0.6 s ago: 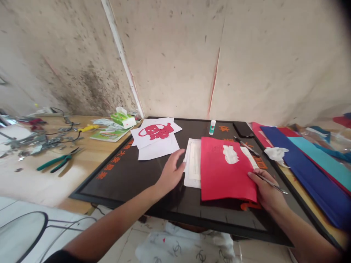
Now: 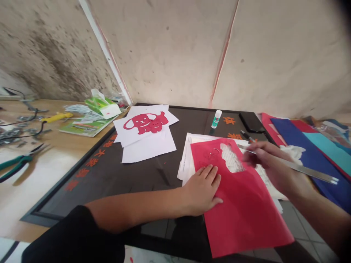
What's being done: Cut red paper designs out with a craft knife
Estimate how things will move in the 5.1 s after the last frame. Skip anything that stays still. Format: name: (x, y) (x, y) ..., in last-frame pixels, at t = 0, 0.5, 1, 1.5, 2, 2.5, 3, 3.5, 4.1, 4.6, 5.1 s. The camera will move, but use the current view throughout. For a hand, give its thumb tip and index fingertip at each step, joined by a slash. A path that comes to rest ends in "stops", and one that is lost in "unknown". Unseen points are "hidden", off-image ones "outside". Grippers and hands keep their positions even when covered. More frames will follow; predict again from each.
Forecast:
red paper sheet with cut-out: (239, 197) (233, 183) (227, 178) (226, 180) (230, 182) (227, 180) (228, 180) (227, 175) (238, 193) (241, 193) (240, 189)
silver craft knife: (264, 163) (243, 138) (239, 146) (238, 149) (239, 152) (236, 154) (236, 155) (239, 149) (253, 143) (252, 143) (264, 135)
left hand: (223, 202)/(221, 178) (219, 183)/(214, 163) (214, 176)/(210, 163) (213, 177)/(213, 164) (211, 175)/(212, 167) (210, 174)/(211, 167) (210, 174)/(211, 167) (212, 167)/(210, 159) (213, 151)/(208, 147) (212, 149)/(210, 145) (196, 154)/(194, 141)

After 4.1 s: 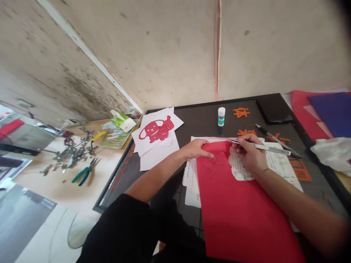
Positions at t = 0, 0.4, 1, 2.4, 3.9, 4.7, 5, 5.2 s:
red paper sheet with cut-out: (241, 205) (243, 206) (242, 201) (226, 184) stops
silver craft knife: (262, 147) (262, 147) (263, 147) (225, 183) (218, 190) (228, 187) (226, 187) (223, 186)
left hand: (215, 157)/(211, 152) (213, 156)/(213, 150) (197, 161)/(196, 146) (204, 195)/(207, 178) stops
right hand: (238, 138)/(240, 142) (237, 138)/(240, 143) (230, 141)/(234, 147) (212, 170)/(212, 168) (211, 175)/(206, 175) (214, 171)/(211, 173) stops

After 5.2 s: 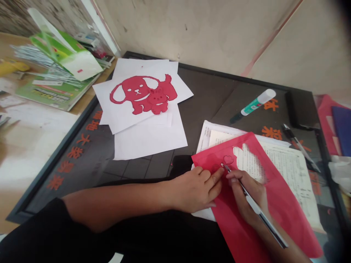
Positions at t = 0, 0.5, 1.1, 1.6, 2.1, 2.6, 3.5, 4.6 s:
red paper sheet with cut-out: (255, 199) (255, 199) (255, 198) (255, 198) (256, 200) (263, 217) (253, 206) (257, 209)
silver craft knife: (253, 204) (255, 205) (255, 205) (251, 204) (267, 203) (281, 196) (271, 233) (273, 218)
left hand: (217, 205)/(221, 180) (218, 205)/(220, 180) (218, 205)/(221, 180) (217, 205)/(221, 180) (219, 201)/(220, 180) (214, 170)/(214, 166) (233, 161)/(232, 145) (234, 169)/(234, 158)
right hand: (234, 178)/(228, 178) (235, 177)/(228, 178) (235, 178)/(228, 179) (234, 178)/(227, 178) (243, 176)/(237, 177) (255, 170)/(252, 170) (259, 210)/(253, 197) (262, 197)/(258, 186)

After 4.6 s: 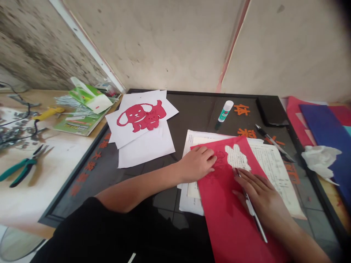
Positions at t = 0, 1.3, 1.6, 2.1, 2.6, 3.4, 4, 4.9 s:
red paper sheet with cut-out: (236, 199) (237, 196) (239, 195) (239, 197) (241, 197) (242, 194) (241, 195) (239, 204)
silver craft knife: (250, 206) (257, 176) (267, 181) (239, 189) (237, 190) (246, 189) (240, 190) (270, 190)
left hand: (214, 166)/(214, 157) (211, 181)/(214, 167) (212, 180)/(213, 164) (212, 181)/(214, 165) (212, 181)/(213, 165) (211, 161)/(213, 161) (212, 163)/(210, 163) (189, 178)/(182, 188)
right hand: (240, 189)/(236, 178) (234, 164)/(233, 161) (238, 164)/(235, 160) (226, 170)/(222, 170) (225, 172)/(220, 170) (230, 170)/(225, 170) (226, 172)/(220, 171) (249, 167)/(247, 167)

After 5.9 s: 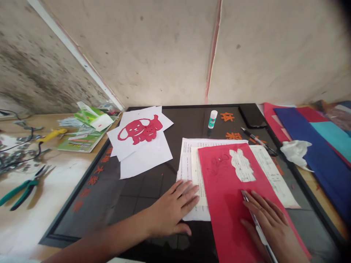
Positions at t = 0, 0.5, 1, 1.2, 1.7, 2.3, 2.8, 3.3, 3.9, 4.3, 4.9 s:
red paper sheet with cut-out: (241, 201) (240, 195) (237, 197) (238, 195) (234, 190) (235, 196) (232, 193) (233, 192) (233, 192) (234, 193) (235, 196)
silver craft knife: (259, 229) (286, 209) (272, 184) (252, 170) (244, 184) (250, 158) (242, 151) (240, 151) (240, 152) (241, 152) (242, 165)
stack of printed backing sheets: (195, 179) (190, 168) (188, 178) (188, 175) (186, 175) (189, 170) stops
left hand: (191, 236)/(198, 199) (216, 211)/(220, 188) (229, 239)/(225, 198) (228, 211)/(223, 186) (218, 197)/(215, 183) (211, 187)/(217, 174) (207, 184)/(214, 177) stops
right hand: (246, 214)/(241, 200) (262, 191)/(256, 180) (250, 167)/(240, 164) (230, 159)/(227, 155) (224, 169)/(222, 170) (224, 160)/(224, 161) (222, 157)/(223, 160) (220, 158)/(221, 160) (219, 157)/(221, 161) (220, 157)/(222, 161) (221, 162)/(222, 164)

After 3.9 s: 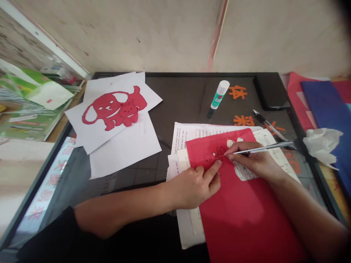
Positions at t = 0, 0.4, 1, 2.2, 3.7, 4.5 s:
red paper sheet with cut-out: (239, 196) (239, 196) (240, 201) (241, 202) (265, 185) (258, 163)
silver craft knife: (259, 149) (261, 149) (259, 167) (262, 176) stops
stack of printed backing sheets: (182, 161) (182, 161) (183, 163) (183, 163) (223, 216) (229, 219)
left hand: (205, 184)/(215, 175) (204, 183)/(214, 175) (206, 186)/(217, 176) (208, 188)/(216, 178) (218, 187)/(219, 167) (226, 216)/(225, 179)
right hand: (227, 154)/(227, 157) (228, 155)/(229, 157) (228, 159)/(228, 162) (229, 162)/(229, 164) (233, 165)/(233, 168) (232, 166)/(232, 169)

